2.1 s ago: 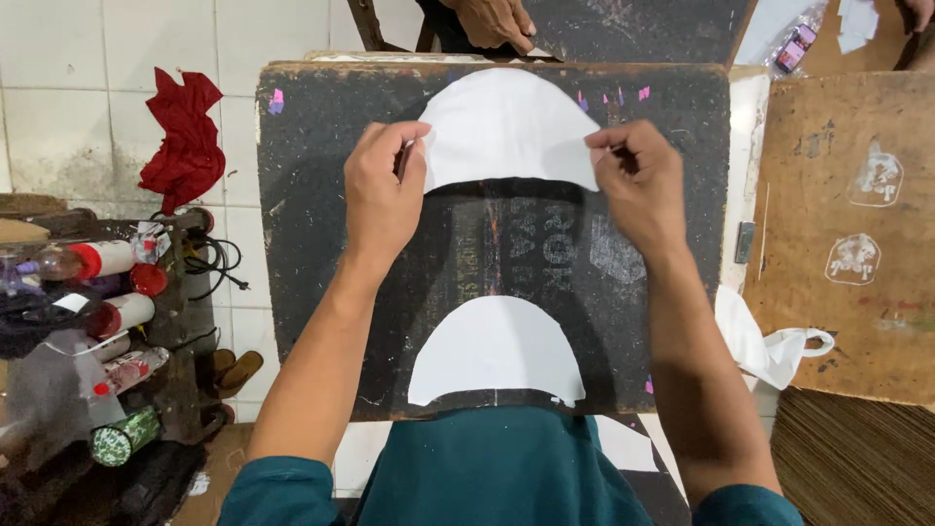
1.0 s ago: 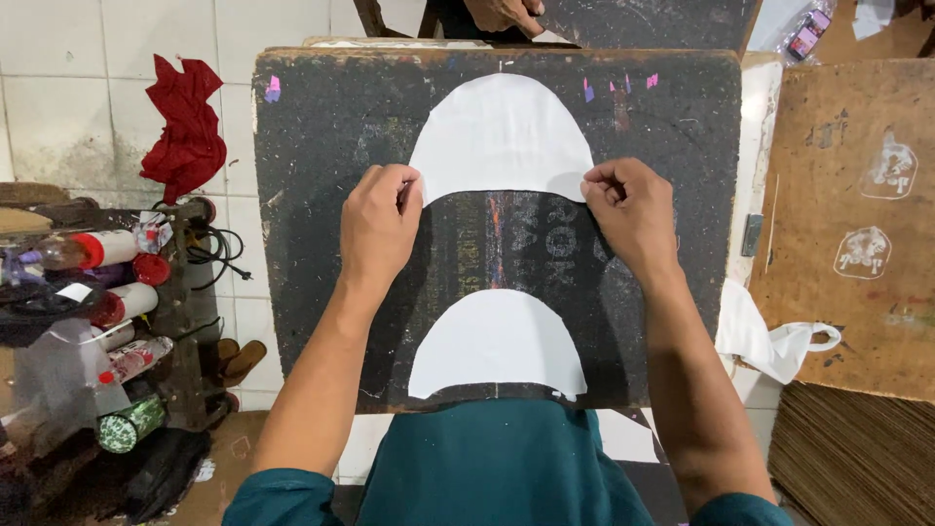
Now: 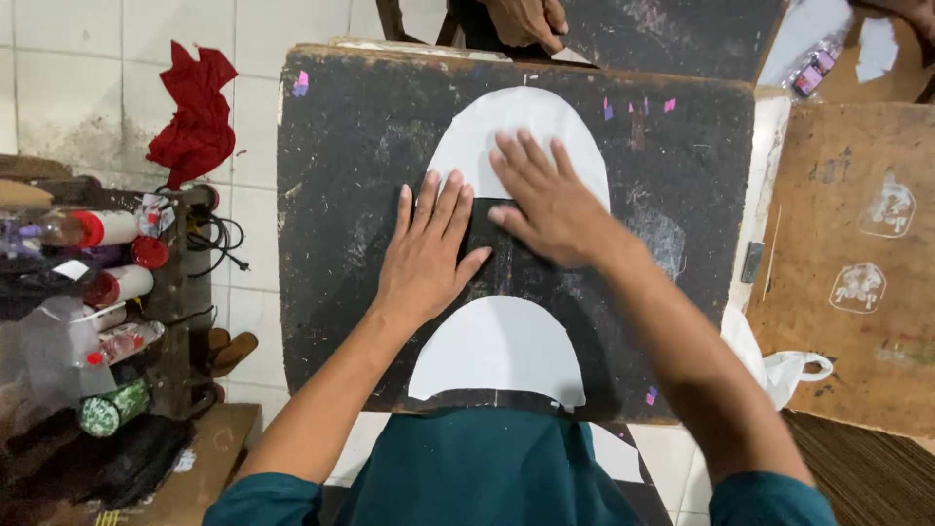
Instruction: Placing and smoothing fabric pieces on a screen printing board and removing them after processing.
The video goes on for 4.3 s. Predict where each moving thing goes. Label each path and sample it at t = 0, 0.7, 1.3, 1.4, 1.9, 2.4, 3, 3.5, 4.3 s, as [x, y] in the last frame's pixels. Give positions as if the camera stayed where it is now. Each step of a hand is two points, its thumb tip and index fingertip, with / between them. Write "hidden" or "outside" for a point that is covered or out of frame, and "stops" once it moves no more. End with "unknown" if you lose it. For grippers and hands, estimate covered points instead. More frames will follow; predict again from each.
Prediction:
white curved fabric piece: [739, 343] [739, 343] [739, 343] [739, 343] [739, 343] [739, 343] [739, 343] [720, 353] [780, 482]
left hand: [490, 249]/[471, 186] [428, 204]/[409, 153] [487, 240]/[470, 185] [487, 244]/[470, 191] [419, 318]/[395, 270] [413, 465]/[405, 449] outside outside/[651, 524] outside
right hand: [487, 217]/[489, 158] [461, 259]/[436, 234] [496, 174]/[499, 111] [500, 210]/[487, 159] [626, 336]/[636, 290] [807, 380]/[813, 364] [659, 380]/[664, 365] [722, 387]/[724, 384] outside/[863, 481]

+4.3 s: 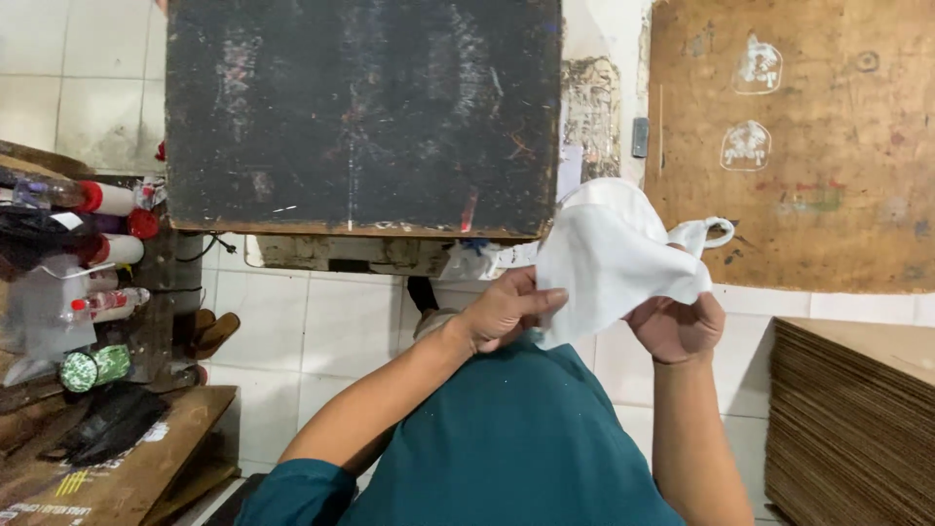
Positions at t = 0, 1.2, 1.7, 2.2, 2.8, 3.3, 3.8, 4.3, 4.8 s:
white curved fabric piece: [611, 266] [365, 135] [353, 155] [349, 164] stops
left hand: [566, 294]/[567, 286] [277, 154]/[282, 133] [264, 177]/[270, 171] [264, 186]/[263, 186] [257, 196]/[254, 201] [349, 219]/[347, 162] [319, 213]/[291, 157] [367, 172]/[356, 118] [385, 186]/[363, 114]
right hand: [706, 293]/[679, 245] [414, 175]/[419, 160] [412, 195]/[413, 190] [410, 210]/[412, 202] [422, 214]/[426, 208] [346, 216]/[380, 175] [322, 141]/[343, 89] [469, 181]/[477, 144] [624, 265]/[635, 253]

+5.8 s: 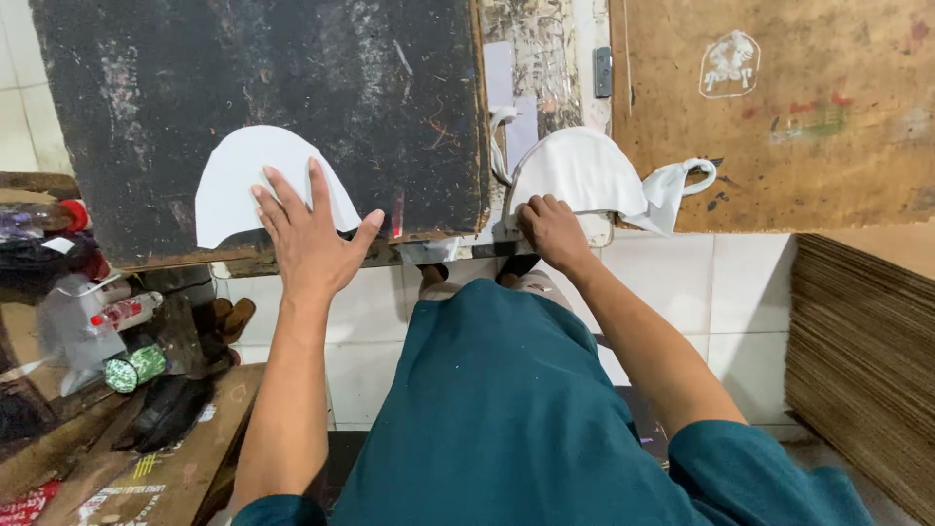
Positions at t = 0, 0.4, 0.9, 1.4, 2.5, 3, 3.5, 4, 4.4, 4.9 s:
white curved fabric piece: [577, 172] [579, 176] [495, 177] [238, 283] outside outside outside outside outside outside
left hand: [386, 217]/[312, 165] [392, 223]/[321, 173] [373, 248]/[425, 186] [224, 282]/[234, 290] outside [118, 0]/outside [118, 3]/outside [119, 2]/outside [150, 20]/[139, 10] outside
right hand: [521, 225]/[523, 215] [572, 182]/[574, 174] [514, 251]/[513, 248] [275, 207]/[292, 156] outside [305, 6]/outside [300, 1]/outside [301, 4]/outside outside outside

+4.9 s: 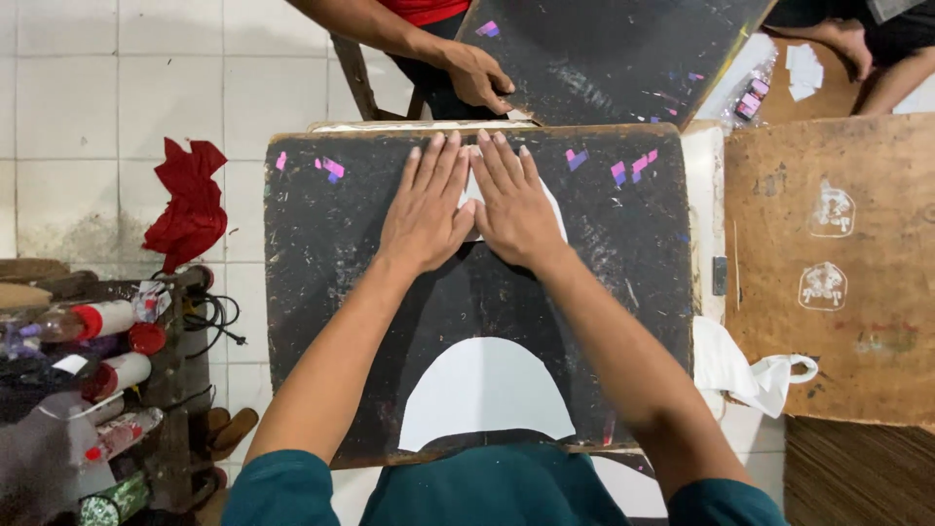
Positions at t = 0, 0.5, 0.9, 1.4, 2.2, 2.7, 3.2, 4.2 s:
white curved fabric piece: [717, 355] [717, 355] [717, 355] [717, 355] [717, 355] [717, 355] [717, 355] [612, 462]
left hand: [474, 204]/[466, 150] [446, 300]/[410, 241] [429, 291]/[407, 243] [433, 304]/[413, 262] [376, 375]/[321, 355] outside outside [561, 487]/[571, 448]
right hand: [474, 204]/[472, 151] [527, 310]/[558, 256] [468, 309]/[453, 262] [562, 386]/[545, 348] [751, 425]/[749, 404] [684, 396]/[678, 387] [650, 366]/[655, 373] outside

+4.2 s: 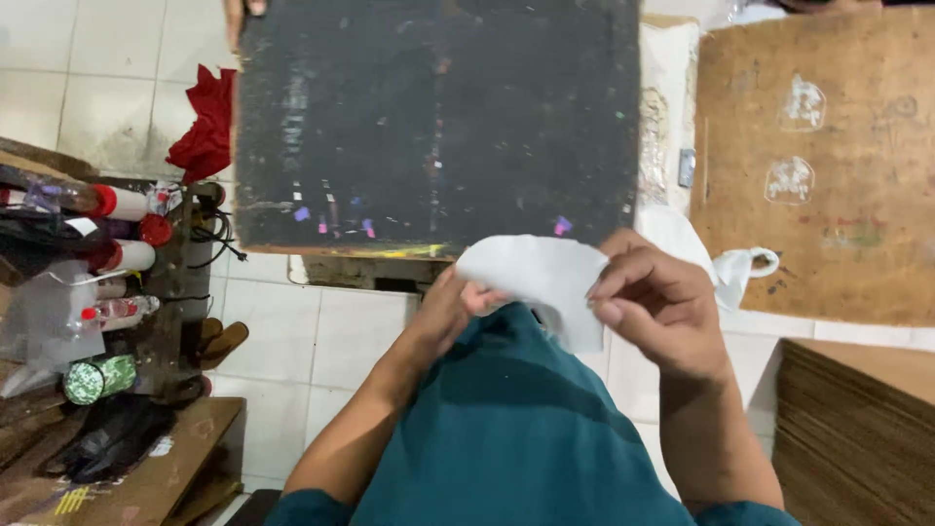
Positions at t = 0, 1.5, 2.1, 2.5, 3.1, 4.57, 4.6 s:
white curved fabric piece: [538, 275] [445, 172] [435, 191] stops
left hand: [475, 257]/[496, 246] [374, 179]/[366, 171] [353, 209]/[355, 210] [353, 207]/[346, 216] [437, 236]/[444, 185] [520, 189]/[495, 134] [527, 188]/[502, 134]
right hand: [602, 305]/[602, 290] [501, 200]/[501, 191] [500, 227]/[497, 219] [503, 233]/[507, 230] [428, 244]/[460, 202] [662, 284]/[663, 265] [655, 289]/[654, 270]

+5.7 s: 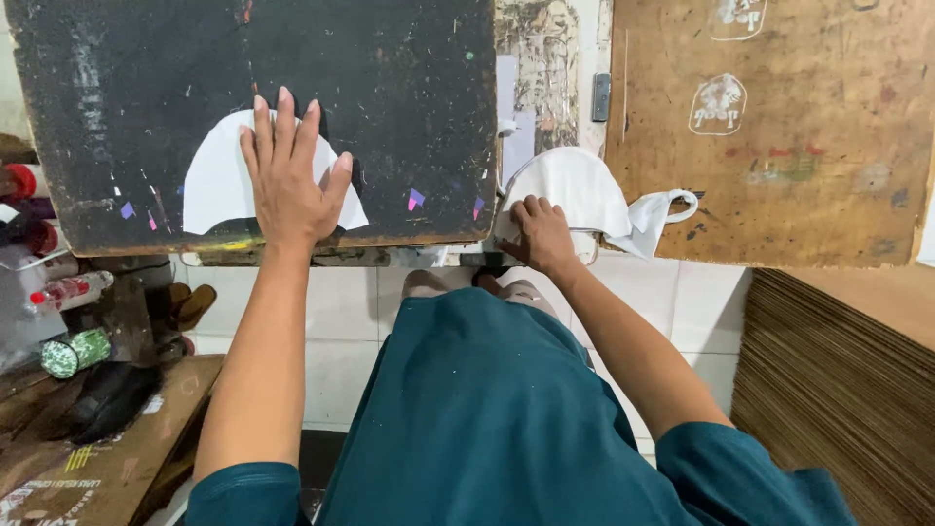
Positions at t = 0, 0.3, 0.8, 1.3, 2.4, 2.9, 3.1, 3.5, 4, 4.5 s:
white curved fabric piece: [567, 190] [567, 190] [585, 180] [308, 184] [165, 57] outside outside outside outside outside
left hand: [348, 154]/[316, 104] [348, 155]/[317, 104] [351, 155]/[315, 102] [221, 229]/[300, 160] [78, 62]/[72, 2] outside outside outside outside [154, 2]/outside
right hand: [497, 247]/[516, 211] [505, 229]/[512, 218] [655, 156]/[651, 157] [330, 277]/[336, 267] [274, 72]/[286, 70] outside outside outside outside outside

